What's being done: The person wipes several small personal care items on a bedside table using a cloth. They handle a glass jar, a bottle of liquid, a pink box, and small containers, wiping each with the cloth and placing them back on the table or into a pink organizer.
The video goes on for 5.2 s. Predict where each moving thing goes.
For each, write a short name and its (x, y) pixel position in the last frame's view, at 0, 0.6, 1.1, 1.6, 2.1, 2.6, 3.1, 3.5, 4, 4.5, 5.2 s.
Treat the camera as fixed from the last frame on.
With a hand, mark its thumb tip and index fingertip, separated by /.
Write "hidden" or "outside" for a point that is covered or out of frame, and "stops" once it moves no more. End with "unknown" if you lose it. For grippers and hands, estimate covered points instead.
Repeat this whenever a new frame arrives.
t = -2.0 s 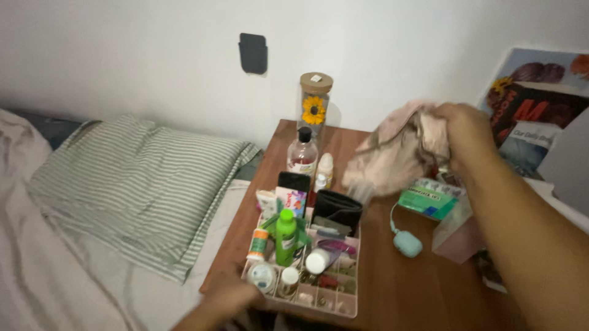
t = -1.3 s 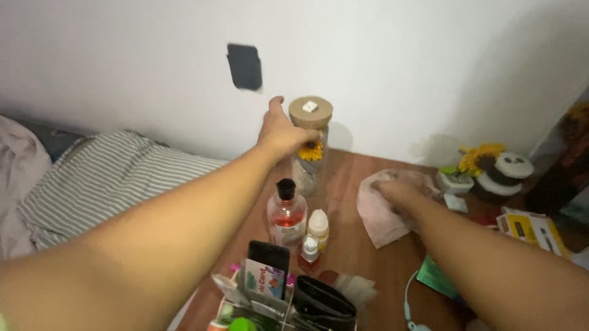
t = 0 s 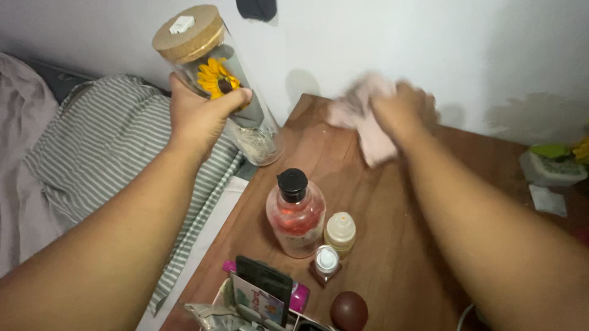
pale pink cloth: (370, 120) (299, 155) (334, 162) (465, 148) (372, 208) (352, 192) (335, 168) (314, 158) (330, 171) (414, 206) (407, 286)
glass jar with sunflower and wooden lid: (225, 92) (205, 98) (216, 102) (270, 107) (326, 91) (343, 86) (330, 82) (330, 82) (330, 82) (330, 82) (338, 78)
left hand: (248, 92)/(205, 67) (232, 100)/(191, 77) (243, 103)/(196, 77) (295, 114)/(248, 82) (343, 99)/(306, 64) (360, 101)/(325, 58) (288, 144)/(288, 146) (299, 166)/(298, 147) (245, 212)/(275, 178) (256, 188)/(269, 136) (356, 86)/(323, 38)
right hand: (372, 101)/(391, 92) (298, 142)/(294, 134) (341, 174)/(336, 163) (398, 134)/(396, 117) (406, 193)/(410, 168) (361, 195)/(345, 174) (335, 182)/(332, 168) (305, 168)/(304, 154) (331, 189)/(335, 174) (390, 187)/(400, 182) (367, 264)/(392, 248)

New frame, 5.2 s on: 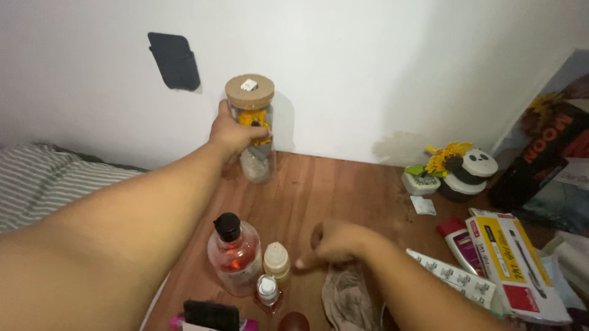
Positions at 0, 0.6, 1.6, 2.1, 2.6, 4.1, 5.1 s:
pale pink cloth: (348, 299) (348, 299) (348, 299) (336, 295) (386, 228) outside outside
glass jar with sunflower and wooden lid: (254, 129) (254, 114) (255, 124) stops
clear bottle of red liquid with black cap: (235, 257) (235, 257) (231, 264) (213, 222) (225, 223) outside outside
left hand: (269, 134)/(240, 103) (267, 118)/(237, 92) (237, 282)/(238, 239) (214, 218)/(179, 194) (182, 173)/(222, 173) outside unknown
right hand: (300, 271)/(319, 256) (301, 252)/(314, 232) (264, 255)/(254, 217) (325, 293)/(329, 261) (429, 166)/(411, 156) outside outside

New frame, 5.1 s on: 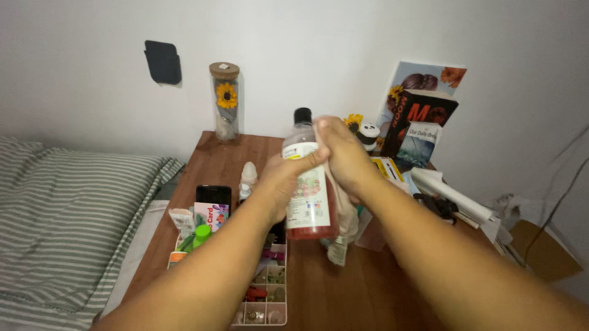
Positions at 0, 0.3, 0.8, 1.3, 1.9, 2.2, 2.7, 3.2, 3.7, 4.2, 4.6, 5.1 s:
pale pink cloth: (342, 211) (348, 216) (364, 195) (354, 197) (375, 176) (364, 182) (346, 220) (341, 194) (354, 185) (371, 172) (356, 193) (329, 202)
clear bottle of red liquid with black cap: (307, 179) (310, 188) (320, 183) (320, 179) (333, 167) (327, 163) (311, 162) (319, 138) (319, 134) (336, 133) (328, 143) (311, 125)
left hand: (323, 150)/(323, 153) (332, 172)/(331, 171) (340, 174)/(337, 165) (343, 172)/(325, 161) (359, 179)/(325, 154) (337, 159)/(333, 147) (318, 145)/(324, 144) (314, 119)/(329, 128) (309, 112)/(331, 122) (338, 102)/(336, 129) (328, 103)/(337, 128) (304, 107)/(304, 116)
right hand: (328, 121)/(312, 127) (330, 130)/(319, 138) (318, 137)/(314, 149) (327, 138)/(334, 140) (332, 118)/(334, 122) (347, 106)/(331, 121) (332, 140)/(331, 136) (348, 120)/(322, 123) (345, 103)/(331, 100) (360, 88)/(339, 100) (357, 105)/(326, 123) (332, 145)/(309, 150)

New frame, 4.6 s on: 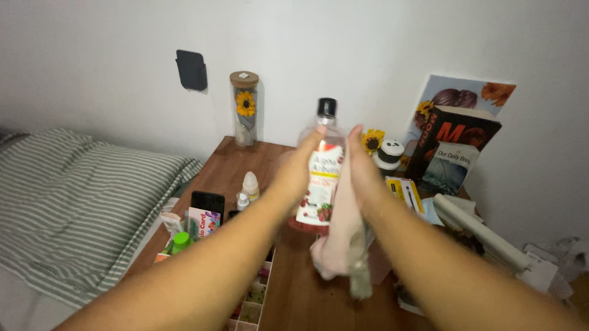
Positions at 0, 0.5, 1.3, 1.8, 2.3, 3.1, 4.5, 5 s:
pale pink cloth: (342, 230) (313, 237) (318, 240) (340, 279) (310, 294) stops
glass jar with sunflower and wooden lid: (245, 109) (245, 109) (245, 109) (245, 109) (245, 109) (245, 109) (223, 104) (224, 107)
clear bottle of red liquid with black cap: (319, 170) (302, 150) (293, 147) (265, 142) (257, 139) (242, 139) (261, 130) (257, 127)
left hand: (319, 129)/(332, 154) (293, 131)/(298, 139) (266, 125)/(289, 125) (249, 119)/(259, 122) (245, 113)/(250, 120) (236, 134)/(227, 119) (235, 116)/(214, 102) (231, 118)/(210, 101)
right hand: (358, 130)/(325, 146) (331, 170)/(305, 173) (335, 155)/(300, 173) (316, 225)/(314, 236) (293, 164)/(293, 154) (233, 149)/(243, 126) (243, 131)/(258, 120) (238, 130)/(255, 118)

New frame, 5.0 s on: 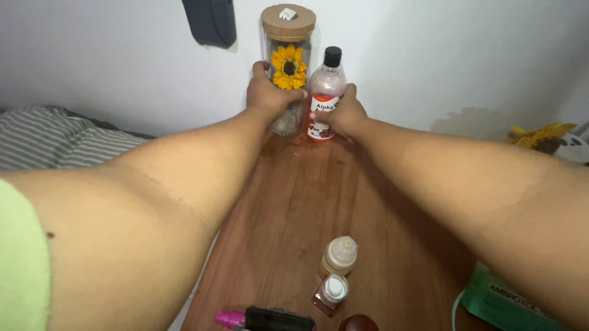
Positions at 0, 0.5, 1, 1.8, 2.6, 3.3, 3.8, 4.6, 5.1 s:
pink compartment organizer: outside outside outside outside outside (405, 170) (399, 171) stops
bright green bottle: outside outside outside outside outside outside outside outside (463, 133)
small orange and green bottle with white cap: hidden hidden outside outside outside outside outside (406, 137) (424, 128)
left hand: (304, 97)/(267, 64) (267, 147)/(249, 124) (216, 261)/(220, 264) outside outside (373, 85)/(394, 119) (363, 107)/(374, 125) (362, 148)/(340, 148) (372, 141)/(350, 129)
right hand: (311, 116)/(338, 93) (365, 136)/(381, 119) (399, 220)/(397, 214) outside outside (509, 165)/(493, 165) (458, 160)/(451, 159) (426, 108)/(434, 97) (396, 127)/(399, 103)

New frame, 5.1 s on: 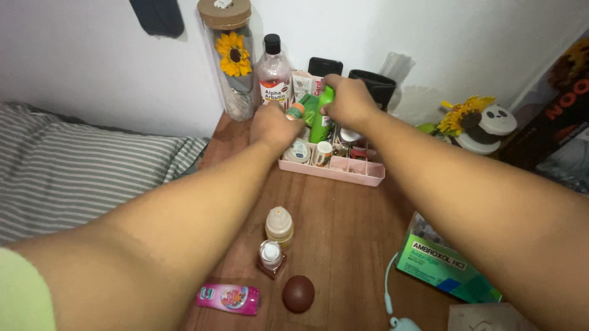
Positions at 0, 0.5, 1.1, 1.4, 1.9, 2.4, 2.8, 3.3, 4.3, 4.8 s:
small orange and green bottle with white cap: (294, 112) (314, 115) (312, 129) (310, 131) (305, 135) stops
small cream and yellow roll-on bottle: (279, 227) (279, 227) (279, 227) (279, 227) (279, 227) (279, 227) (279, 227) (282, 212) (422, 139) (395, 119)
left hand: (302, 125)/(283, 115) (313, 123)/(308, 110) (314, 139)/(305, 121) (306, 141)/(305, 127) (295, 170)/(297, 143) (296, 171)/(285, 157) (268, 160)/(271, 148) (243, 236)/(254, 212) (285, 141)/(293, 150) (305, 150)/(287, 161)
right hand: (322, 110)/(323, 88) (330, 112)/(324, 85) (332, 111)/(323, 84) (328, 118)/(323, 77) (344, 150)/(345, 125) (348, 154)/(353, 121) (311, 194)/(301, 176) (281, 222)/(277, 201) (431, 131)/(444, 119) (404, 108)/(417, 100)

